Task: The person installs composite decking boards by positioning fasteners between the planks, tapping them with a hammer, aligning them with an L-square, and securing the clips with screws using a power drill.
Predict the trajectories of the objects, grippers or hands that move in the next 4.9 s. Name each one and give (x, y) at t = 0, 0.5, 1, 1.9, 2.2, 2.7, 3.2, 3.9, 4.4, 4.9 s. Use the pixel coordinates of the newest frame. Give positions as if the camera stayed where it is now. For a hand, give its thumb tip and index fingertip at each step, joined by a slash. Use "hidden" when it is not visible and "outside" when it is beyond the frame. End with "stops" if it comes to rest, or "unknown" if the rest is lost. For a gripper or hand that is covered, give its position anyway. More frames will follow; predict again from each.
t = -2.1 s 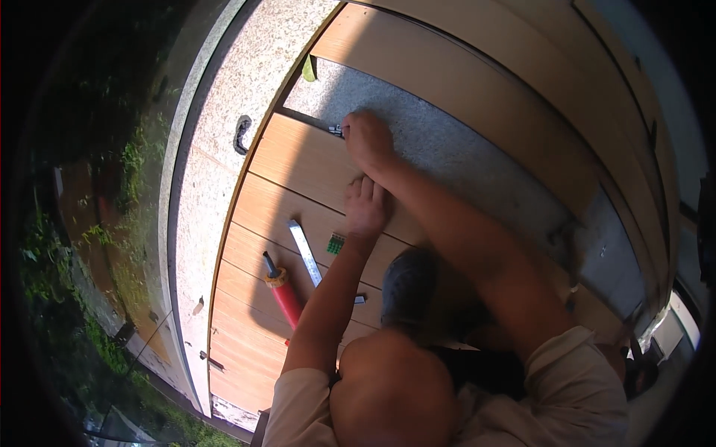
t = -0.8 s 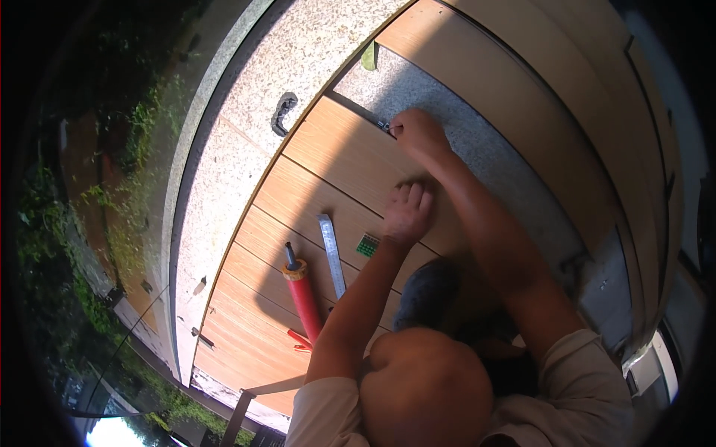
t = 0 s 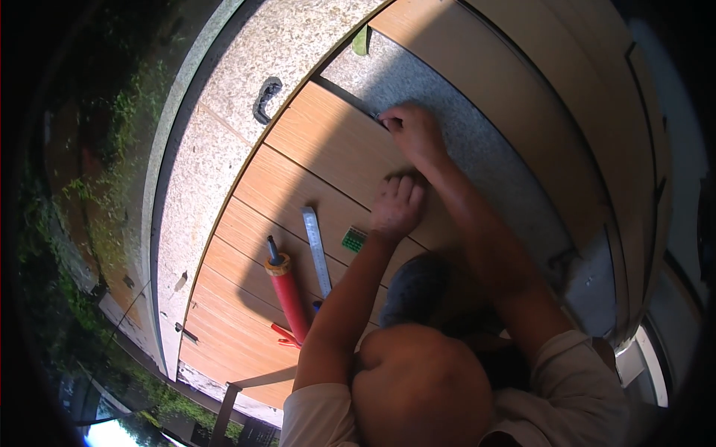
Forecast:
blue power drill: hidden hidden hidden hidden (542, 337) (542, 337) (536, 342) (588, 349) (607, 301) (559, 234)
left hand: (419, 196)/(419, 182) (416, 197)/(417, 183) (419, 197)/(419, 180) (413, 192)/(415, 179) (401, 179)/(403, 164) (381, 161)/(377, 148) (373, 184)/(378, 172) (408, 217)/(404, 209) (453, 199)/(453, 196) (424, 145)/(440, 155)
right hand: (387, 120)/(383, 118) (383, 120)/(381, 113) (386, 118)/(383, 109) (432, 138)/(430, 127) (563, 264)/(561, 256) (519, 351)/(520, 350) (510, 344)/(515, 344) (567, 365)/(561, 358) (618, 341)/(625, 297) (577, 302)/(585, 254)

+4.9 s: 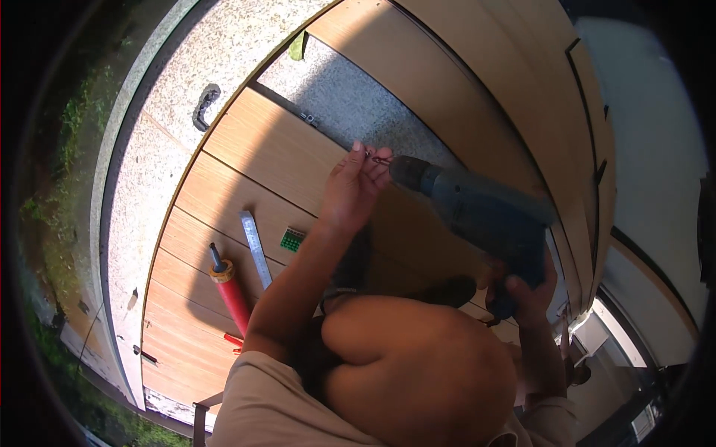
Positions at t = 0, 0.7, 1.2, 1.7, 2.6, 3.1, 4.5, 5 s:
blue power drill: (487, 216) (464, 214) (431, 178) (422, 127) (416, 116) (400, 120) (413, 112) (414, 113)
small screw: (370, 155) (360, 153) (341, 133) (333, 120) (326, 119) (323, 123) (297, 113) (298, 113)
left hand: (354, 144)/(369, 152) (344, 147)/(357, 154) (327, 128)/(341, 129) (323, 121)/(337, 113) (319, 122)/(333, 112) (317, 130)/(330, 125) (433, 99)/(403, 79) (433, 98)/(402, 79)
right hand: (514, 277)/(518, 234) (493, 283)/(508, 228) (464, 241)/(479, 166) (453, 172)/(455, 107) (446, 153)/(446, 85) (438, 163)/(422, 84) (444, 159)/(438, 94) (444, 158)/(441, 95)

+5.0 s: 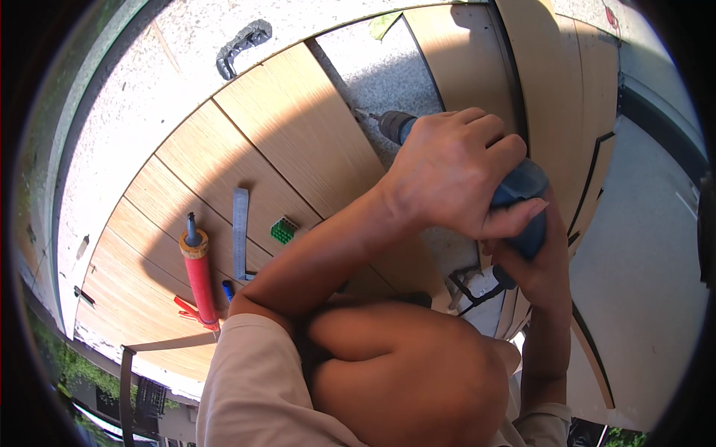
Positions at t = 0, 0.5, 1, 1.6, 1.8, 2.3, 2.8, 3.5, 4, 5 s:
blue power drill: (487, 179) (490, 178) (481, 181) (481, 190) (476, 193) (469, 196) (454, 200) (433, 198) (424, 192) (412, 182)
small screw: (366, 114) (364, 112) (353, 114) (348, 114) (349, 113) (348, 106) (347, 105) (344, 101) hidden hidden
left hand: (528, 200)/(507, 156) (529, 199)/(506, 155) (511, 209)/(494, 159) (500, 220)/(486, 158) (496, 225)/(483, 158) (491, 230)/(479, 161) (485, 234)/(471, 162) (450, 234)/(447, 153) (433, 230)/(436, 147) (423, 213)/(426, 135)
right hand: (498, 240)/(516, 174) (494, 239)/(516, 176) (484, 249)/(507, 177) (480, 253)/(500, 175) (476, 253)/(498, 174) (467, 253)/(496, 173) (453, 257)/(490, 168) (430, 265)/(467, 171) (427, 262)/(456, 164) (431, 242)/(442, 151)

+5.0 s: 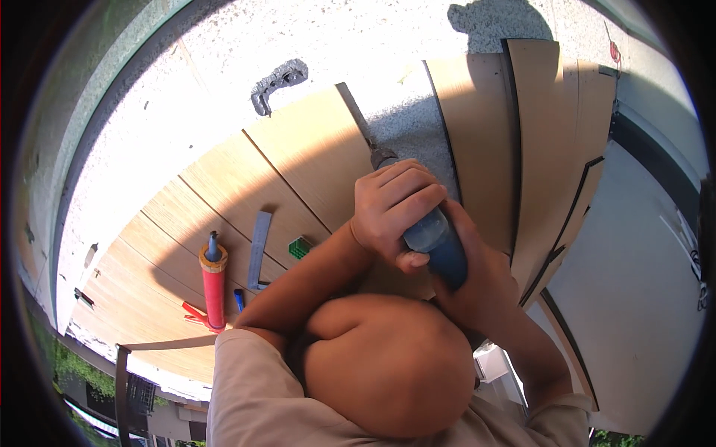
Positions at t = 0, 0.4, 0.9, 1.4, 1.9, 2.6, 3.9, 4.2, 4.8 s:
blue power drill: (428, 229) (456, 237) (503, 289) (450, 345) (441, 363) (441, 363) hidden hidden hidden
claw hammer with wooden handle: (453, 290) (453, 290) (453, 290) (453, 290) (453, 290) (460, 291) (415, 133) (420, 142) (424, 155)
left hand: (436, 254)/(441, 189) (445, 233)/(446, 172) (351, 138)/(371, 125) (347, 126)/(363, 123) (263, 156)/(284, 140) (348, 180)/(358, 164) (356, 196)/(377, 179) stops
right hand: (436, 270)/(451, 200) (450, 251)/(468, 185) (506, 324)/(521, 287) (436, 348)/(436, 334) (373, 346)/(374, 327) (445, 290)/(455, 284) (402, 133)/(409, 132) (404, 138)/(412, 138) (403, 149)/(415, 146)

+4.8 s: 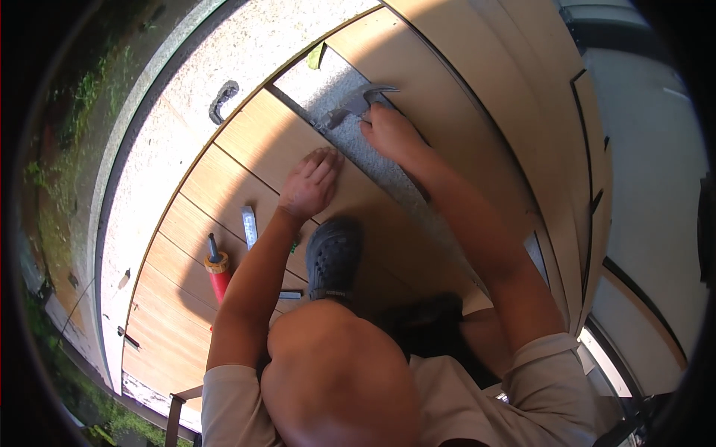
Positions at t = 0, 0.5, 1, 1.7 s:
claw hammer with wooden handle: (375, 121) (374, 119) (370, 116) (391, 136)
right hand: (358, 124)/(371, 120) (357, 123)/(371, 119) (355, 121)/(368, 115) (380, 141)/(392, 133)

